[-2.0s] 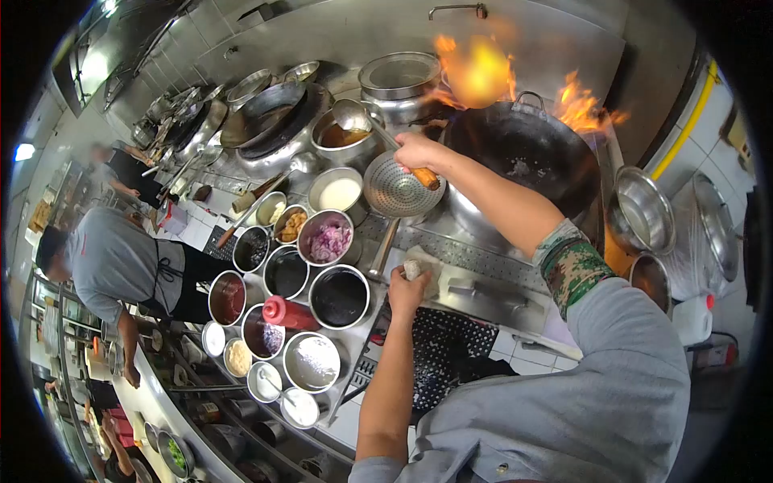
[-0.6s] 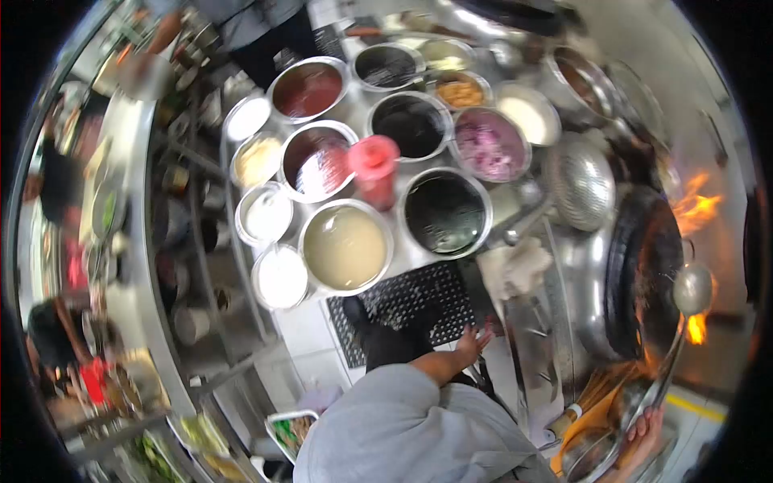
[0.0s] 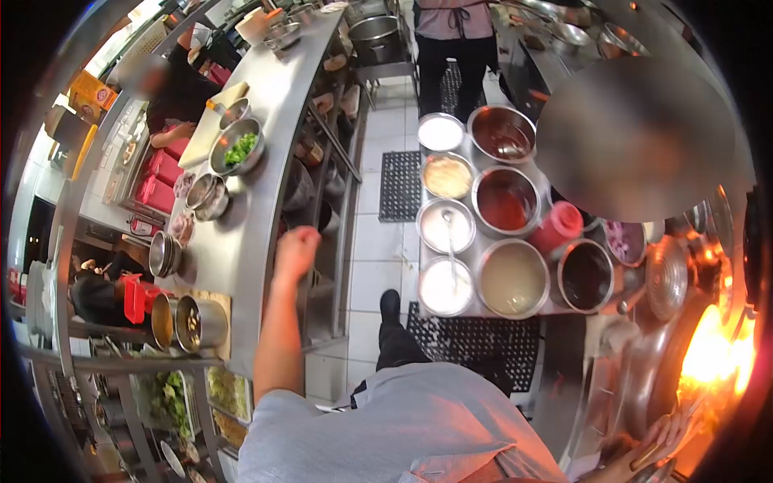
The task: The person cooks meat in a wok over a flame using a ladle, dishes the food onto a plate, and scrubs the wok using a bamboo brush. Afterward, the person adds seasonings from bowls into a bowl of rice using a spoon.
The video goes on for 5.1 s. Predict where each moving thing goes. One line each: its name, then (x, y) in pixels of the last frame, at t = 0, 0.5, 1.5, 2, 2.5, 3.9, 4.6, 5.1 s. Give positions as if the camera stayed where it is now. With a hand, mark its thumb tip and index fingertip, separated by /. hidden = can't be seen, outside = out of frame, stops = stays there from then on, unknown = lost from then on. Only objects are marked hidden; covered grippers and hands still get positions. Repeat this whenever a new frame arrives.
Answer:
long steel ladle with wooden handle: (700, 392) (607, 216) (475, 226) (503, 255) (670, 394) outside hidden hidden
small steel meat bowl: (234, 114) (234, 114) (229, 89) (340, 76) (666, 285) (722, 359) (716, 356) (701, 369)
left hand: (315, 234)/(314, 234) (214, 136)/(214, 140) (220, 95)/(225, 99) (311, 89)/(311, 90) (662, 279)/(661, 280) (724, 359)/(727, 350) (716, 358)/(712, 355) (702, 369)/(700, 366)
right hand: (688, 419)/(690, 408) (592, 318)/(593, 293) (419, 294)/(455, 285) (469, 356)/(487, 326) (586, 462)/(623, 447) outside outside unknown

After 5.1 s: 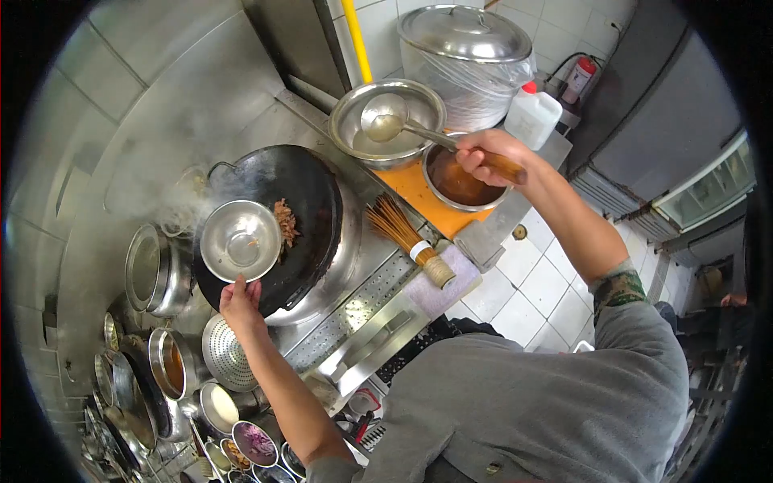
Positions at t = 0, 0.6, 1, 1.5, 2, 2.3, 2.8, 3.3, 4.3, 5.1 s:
long steel ladle with wooden handle: (429, 134) (339, 194) (337, 177) (378, 154) (433, 131) (435, 135) (375, 130) (331, 217) (289, 245) (440, 128)
small steel meat bowl: (240, 242) (258, 219) (245, 234) (132, 201) (116, 243) (136, 313) (198, 466) outside hidden hidden
left hand: (237, 276)/(238, 286) (251, 245)/(253, 249) (234, 263)/(236, 264) (131, 230)/(129, 229) (116, 265)/(121, 260) (145, 340)/(152, 331) outside/(229, 473) outside (404, 375)/(405, 368) (404, 381)/(400, 378)
right hand: (458, 145)/(467, 150) (413, 236)/(390, 212) (417, 228)/(394, 198) (468, 224)/(447, 187) (465, 173)/(456, 154) (460, 153)/(453, 150) (450, 133)/(424, 136) (393, 227)/(367, 204) (351, 245)/(322, 231) (486, 161)/(476, 143)

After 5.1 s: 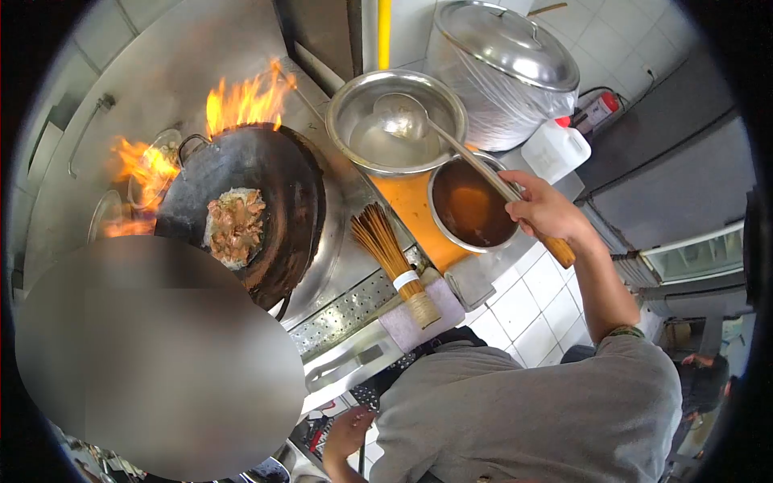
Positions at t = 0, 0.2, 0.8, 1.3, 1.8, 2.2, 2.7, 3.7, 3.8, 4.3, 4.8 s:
long steel ladle with wooden handle: (465, 153) (463, 157) (296, 206) (239, 233) outside outside outside outside (198, 460) (256, 239) (152, 349)
black wok: (239, 217) (239, 217) (238, 238) (232, 234) stops
metal sauce spoon: hidden hidden hidden hidden hidden hidden hidden outside (193, 469) (200, 479) outside
left hand: (368, 415)/(363, 408) (286, 365)/(263, 350) (291, 333)/(283, 341) (284, 327)/(271, 326) outside outside outside outside (198, 474)/(189, 470) (185, 477)/(183, 478) outside
right hand: (511, 210)/(501, 180) (524, 213)/(508, 186) (368, 247)/(344, 214) (333, 279)/(304, 240) outside/(249, 471) outside outside outside outside/(250, 461) (324, 282)/(303, 247) (232, 396)/(202, 359)

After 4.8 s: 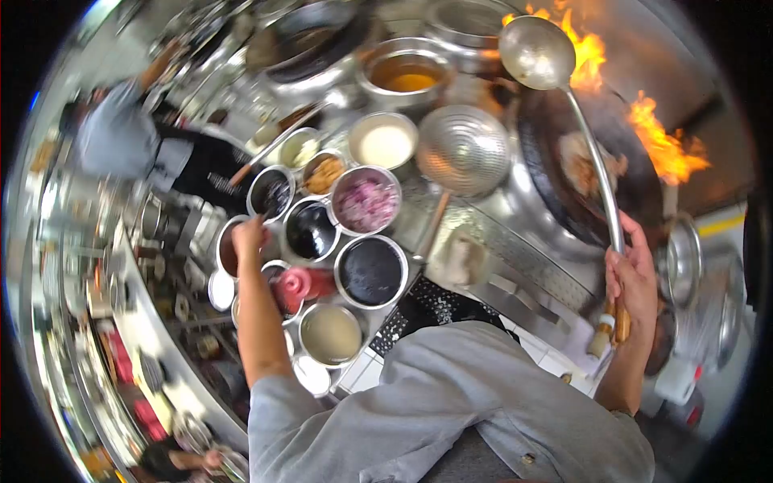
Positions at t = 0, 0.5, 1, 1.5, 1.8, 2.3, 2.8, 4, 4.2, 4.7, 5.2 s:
long steel ladle with wooden handle: (592, 151) (300, 218) (302, 219) (634, 234) (657, 232) (652, 218) (419, 253) (282, 340) (287, 355) (292, 363) (320, 372)
long metal seasoning spoon: (289, 363) (289, 363) (289, 363) (289, 363) (289, 363) (289, 363) (281, 359) (235, 328) (223, 334) (254, 355) (243, 369)
metal sauce spoon: (266, 205) (259, 232) (262, 220) (262, 232) (262, 241) (262, 259) hidden hidden hidden hidden hidden
left hand: (259, 220)/(258, 225) (254, 250)/(260, 250) (258, 239)/(253, 245) (283, 308)/(275, 292) (336, 347)/(319, 329) (272, 397)/(266, 386) (295, 373)/(301, 364) (216, 338)/(220, 336) (203, 352)/(206, 349) (242, 361)/(244, 359) (222, 389)/(224, 388)
right hand: (610, 256)/(614, 215) (347, 259)/(338, 230) (362, 256)/(353, 233) (636, 296)/(644, 265) (656, 288)/(663, 264) (645, 278)/(655, 249) (481, 372)/(495, 317) (337, 432)/(338, 393) (340, 435)/(336, 399) (345, 433)/(340, 399) (385, 445)/(376, 409)

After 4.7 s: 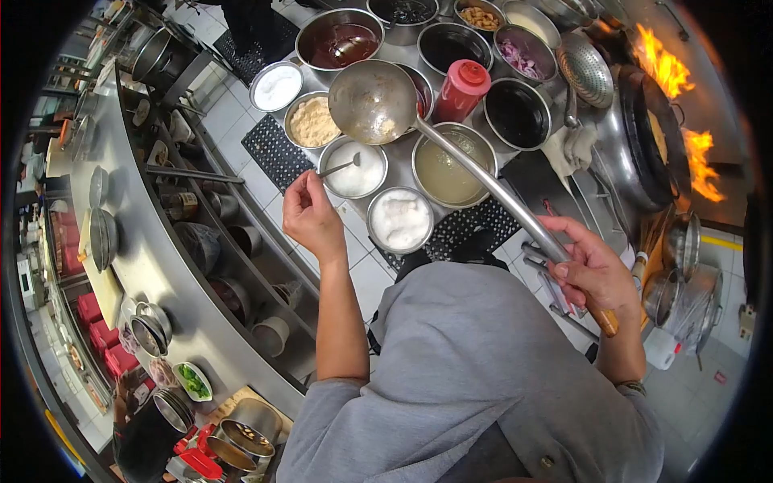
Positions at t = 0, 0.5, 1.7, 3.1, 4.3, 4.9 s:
long steel ladle with wooden handle: (465, 164) (508, 185) (580, 187) (691, 193) (700, 203) (693, 181)
red squeeze bottle: (461, 92) (461, 92) hidden (626, 74) (672, 124) (565, 52)
long metal seasoning spoon: (336, 168) (320, 181) (355, 181) hidden hidden hidden
left hand: (309, 175)/(309, 175) (262, 219)/(263, 219) (327, 209)/(321, 209) (633, 84)/(626, 36) (684, 133)/(681, 114) (583, 47)/(551, 6)
right hand: (557, 271)/(541, 224) (597, 285)/(581, 241) (654, 272)/(630, 238) (688, 227)/(684, 217) (692, 252)/(692, 234) (700, 264)/(694, 239)

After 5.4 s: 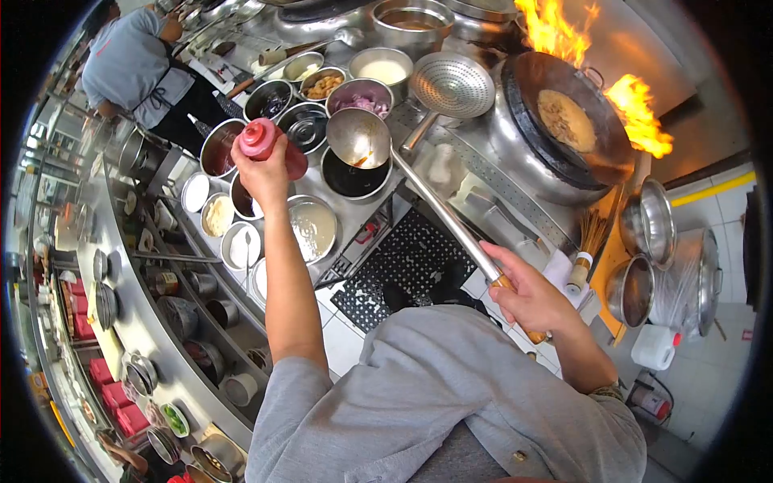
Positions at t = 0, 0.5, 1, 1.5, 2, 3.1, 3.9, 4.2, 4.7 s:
long steel ladle with wooden handle: (425, 193) (418, 201) (522, 125) (622, 154) (619, 138) (538, 71) (422, 64) (401, 64) (397, 62)
red squeeze bottle: (273, 149) (283, 165) (290, 173) stops
left hand: (283, 136)/(241, 135) (293, 152)/(257, 148) (345, 162)/(306, 145) (524, 171)/(525, 147) (595, 174)/(590, 170) (321, 86)/(320, 88) (326, 75)/(323, 74) (316, 44)/(314, 42) (312, 80)/(312, 76)
right hand: (493, 293)/(483, 249) (485, 296)/(475, 250) (585, 256)/(573, 214) (624, 218)/(629, 197) (635, 212)/(636, 184) (579, 168)/(576, 144) (468, 126)/(463, 107) (449, 115)/(442, 102) (438, 110)/(434, 97)

